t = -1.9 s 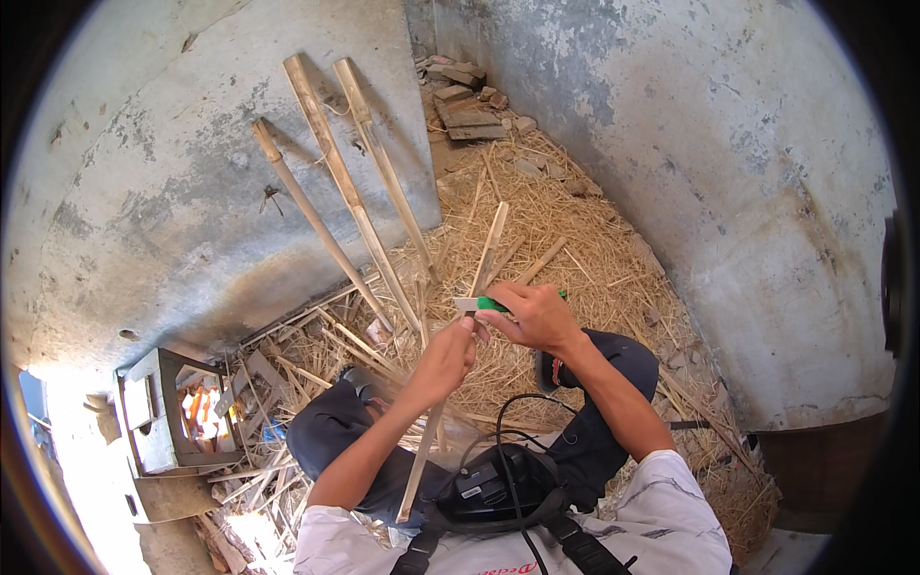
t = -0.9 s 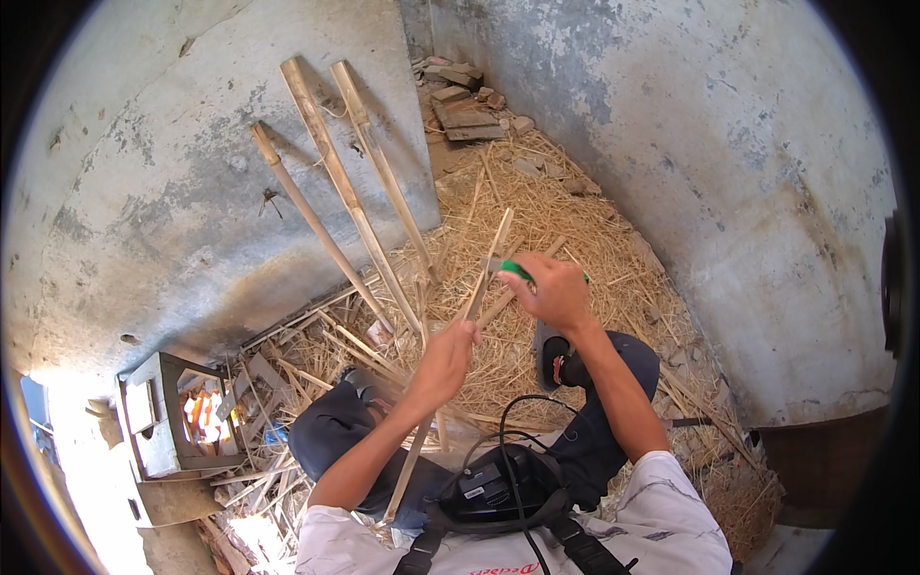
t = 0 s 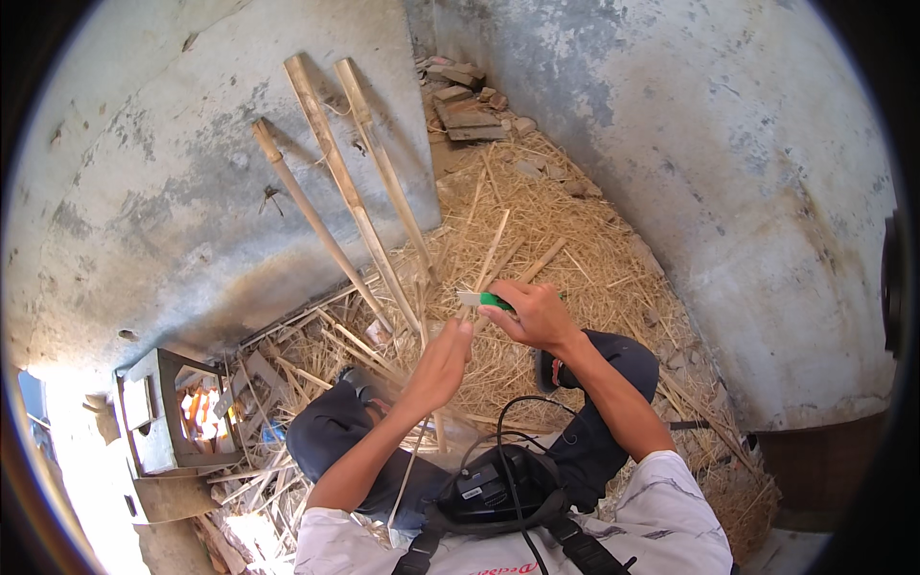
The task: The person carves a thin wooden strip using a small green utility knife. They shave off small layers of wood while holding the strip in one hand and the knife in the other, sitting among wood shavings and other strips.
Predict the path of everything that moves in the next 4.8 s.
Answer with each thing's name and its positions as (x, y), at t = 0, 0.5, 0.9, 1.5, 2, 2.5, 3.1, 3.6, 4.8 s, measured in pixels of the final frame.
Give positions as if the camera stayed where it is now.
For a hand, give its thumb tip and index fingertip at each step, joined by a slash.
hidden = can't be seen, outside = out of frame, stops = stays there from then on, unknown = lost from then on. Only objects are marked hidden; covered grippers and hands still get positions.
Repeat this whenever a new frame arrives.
green utility knife: (493, 300) (500, 289) (522, 264) (522, 255) (521, 254) (600, 215) (490, 296) (509, 276) (493, 300)
right hand: (484, 312)/(493, 299) (490, 296)/(500, 285) (509, 269)/(519, 262) (511, 259)/(522, 256) (510, 257)/(520, 252) (586, 213)/(586, 218) (482, 308)/(493, 296) (498, 284)/(508, 274) (482, 311)/(494, 300)

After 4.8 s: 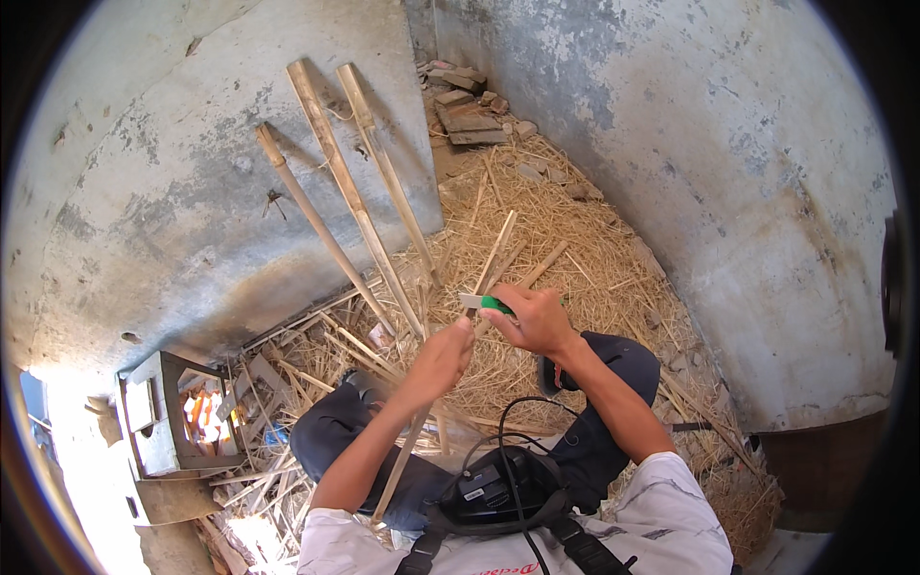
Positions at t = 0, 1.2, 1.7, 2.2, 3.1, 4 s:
thin wooden strip: (450, 356) (449, 358) (447, 360) (452, 361) (448, 361) (490, 412)
green utility knife: (494, 303) (498, 297) (509, 280) (516, 277) (520, 264) (572, 377)
left hand: (463, 319)/(462, 355) (458, 323)/(464, 347) (462, 325)/(458, 342) (470, 330)/(466, 345) (466, 328)/(467, 343) (505, 401)/(495, 413)
right hand: (484, 314)/(496, 303) (490, 306)/(500, 297) (498, 287)/(506, 280) (506, 283)/(514, 278) (511, 266)/(519, 261) (554, 388)/(566, 369)

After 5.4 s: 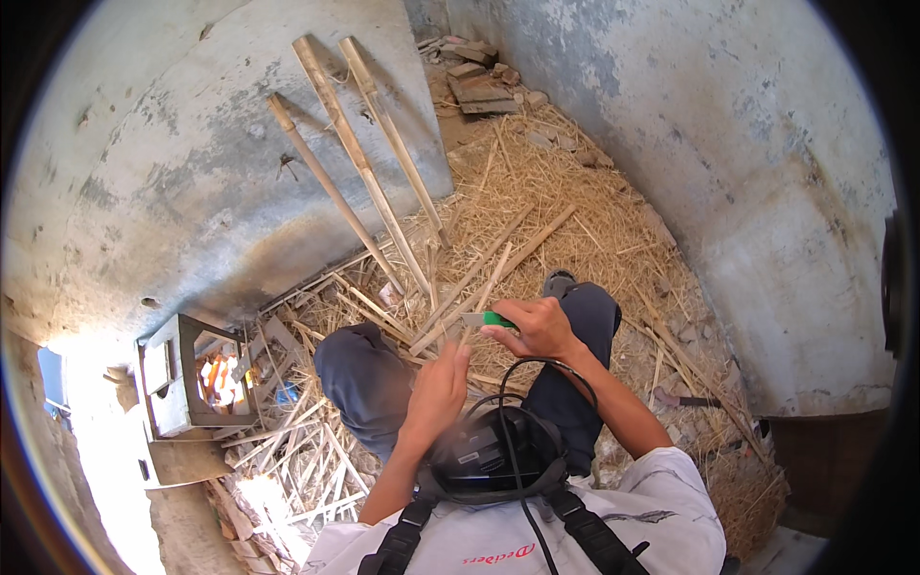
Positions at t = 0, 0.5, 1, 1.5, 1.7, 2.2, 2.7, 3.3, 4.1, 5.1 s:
thin wooden strip: (456, 359) (456, 368) (459, 370) (457, 371) (455, 371) (435, 382) (454, 362) (457, 362) (449, 365) (451, 376)
green utility knife: (494, 319) (511, 307) (514, 308) (516, 307) (514, 307) (559, 274) (512, 302) (512, 300) (518, 300) (551, 258)
left hand: (466, 350)/(462, 352) (463, 363)/(459, 370) (465, 366)/(462, 375) (462, 369)/(461, 377) (461, 368)/(458, 376) (438, 382)/(438, 396) (453, 355)/(454, 387) (459, 356)/(460, 385) (445, 363)/(447, 388) (451, 375)/(448, 383)
right hand: (483, 332)/(495, 315) (499, 315)/(511, 301) (503, 318)/(514, 301) (503, 318)/(518, 305) (503, 317)/(518, 303) (546, 275)/(555, 273) (500, 313)/(511, 298) (498, 310)/(514, 298) (505, 309)/(517, 298) (533, 270)/(544, 268)

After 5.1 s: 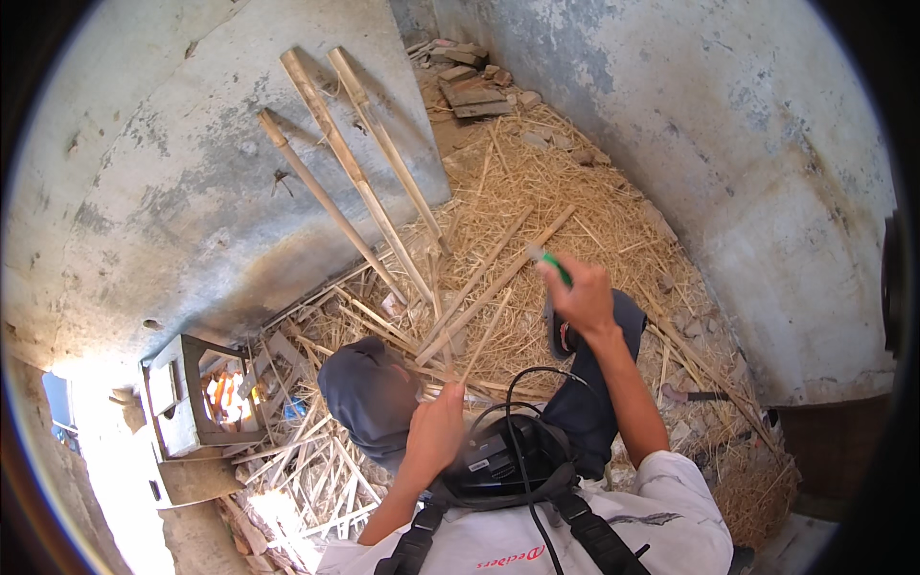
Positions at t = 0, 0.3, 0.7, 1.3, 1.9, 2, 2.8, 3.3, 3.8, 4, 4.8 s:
thin wooden strip: (459, 388) (450, 386) (459, 383) (460, 382) (462, 386) (460, 400) (468, 369) (463, 370) (459, 373) stops
green utility knife: (553, 264) (545, 297) (519, 320) (522, 315) (561, 268) (580, 253) (517, 316) (524, 306) (522, 306) (523, 306) (569, 271)
left hand: (458, 388)/(456, 395) (455, 386)/(450, 394) (471, 377)/(461, 384) (472, 375)/(461, 386) (464, 388)/(460, 405) (458, 399)/(458, 419) (471, 365)/(467, 382) (468, 368)/(463, 383) (462, 371)/(458, 383) (459, 374)/(457, 381) (456, 377)/(449, 392)
right hand: (536, 278)/(546, 275) (533, 303)/(542, 296) (508, 332)/(518, 318) (509, 328)/(523, 314) (543, 276)/(551, 273) (560, 261)/(567, 262) (505, 327)/(520, 315) (512, 316)/(527, 306) (510, 316)/(526, 306) (511, 314)/(527, 304) (543, 280)/(547, 265)

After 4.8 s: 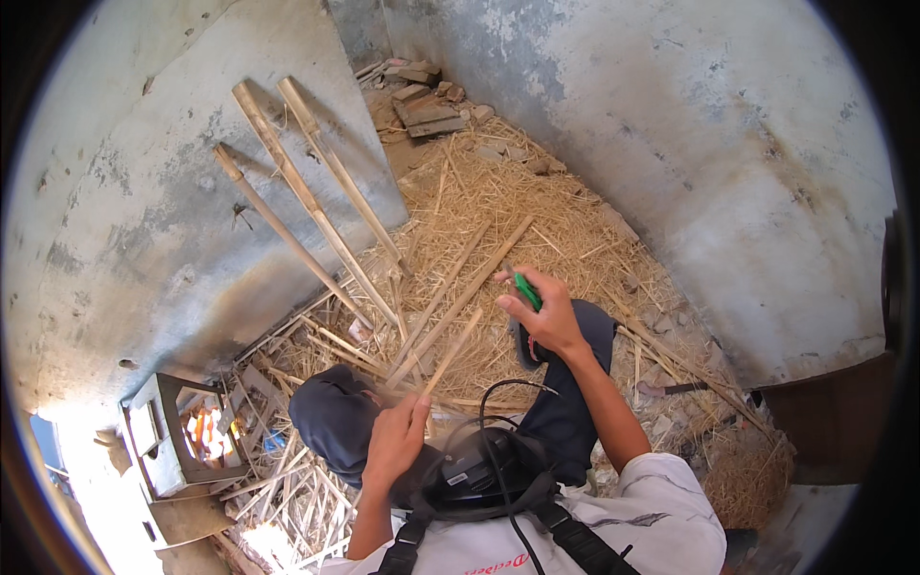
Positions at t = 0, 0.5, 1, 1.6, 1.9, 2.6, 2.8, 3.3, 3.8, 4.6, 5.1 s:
thin wooden strip: (423, 400) (400, 390) (396, 392) (350, 366) (398, 369) (434, 376) (434, 376) (427, 392) (435, 385) (444, 395) (443, 385)
green utility knife: (525, 287) (508, 300) (510, 302) (520, 309) (522, 292) (492, 320) (491, 316) (505, 310) (487, 323) (496, 327) (486, 332)
left hand: (424, 400)/(419, 414) (422, 385)/(408, 381) (428, 381)/(409, 368) (412, 362)/(399, 343) (425, 361)/(415, 344) (451, 365)/(441, 339) (450, 364)/(442, 341) (444, 381)/(435, 362) (452, 377)/(442, 357) (446, 392)/(454, 377) (450, 381)/(460, 370)
right hand: (499, 298)/(503, 283) (481, 327)/(482, 307) (483, 331)/(487, 300) (487, 333)/(487, 320) (501, 300)/(507, 267) (479, 331)/(489, 315) (481, 323)/(491, 311) (498, 315)/(501, 304) (475, 334)/(486, 318) (485, 338)/(492, 321) (476, 344)/(486, 327)

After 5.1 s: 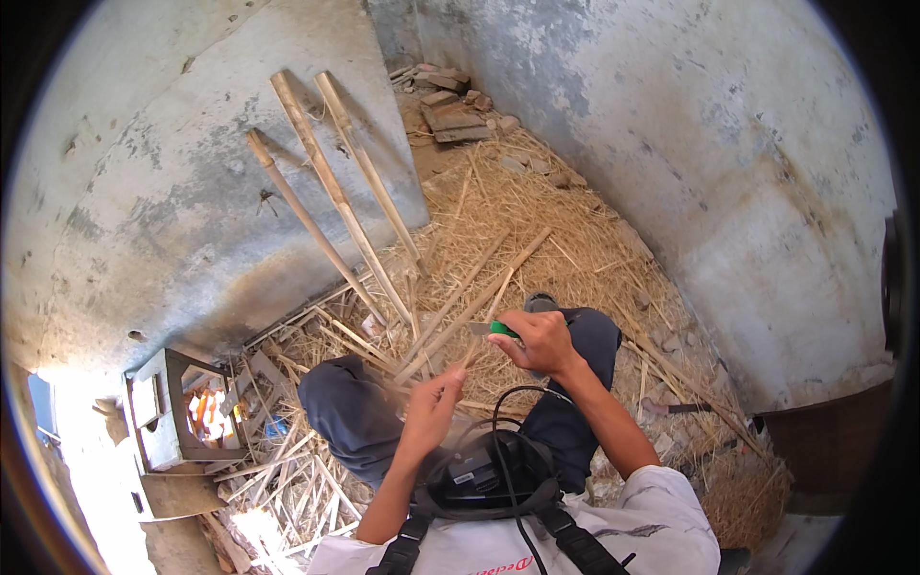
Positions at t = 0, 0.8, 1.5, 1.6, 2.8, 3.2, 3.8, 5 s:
thin wooden strip: (454, 378) (451, 380) (447, 375) (447, 375) (447, 369) (446, 372) (435, 394) (440, 383)
green utility knife: (500, 329) (496, 335) (491, 334) (496, 322) (490, 327) (492, 328) (534, 283) (491, 333)
left hand: (461, 374)/(471, 366) (462, 372)/(461, 358) (464, 363)/(461, 345) (462, 366)/(458, 349) (459, 355)/(460, 337) (457, 360)/(457, 340) (443, 387)/(441, 372) (458, 374)/(453, 357)
right hand: (490, 340)/(500, 325) (487, 346)/(497, 330) (479, 344)/(492, 329) (486, 333)/(499, 320) (481, 339)/(491, 323) (482, 338)/(491, 320) (520, 289)/(528, 285) (481, 344)/(492, 326)

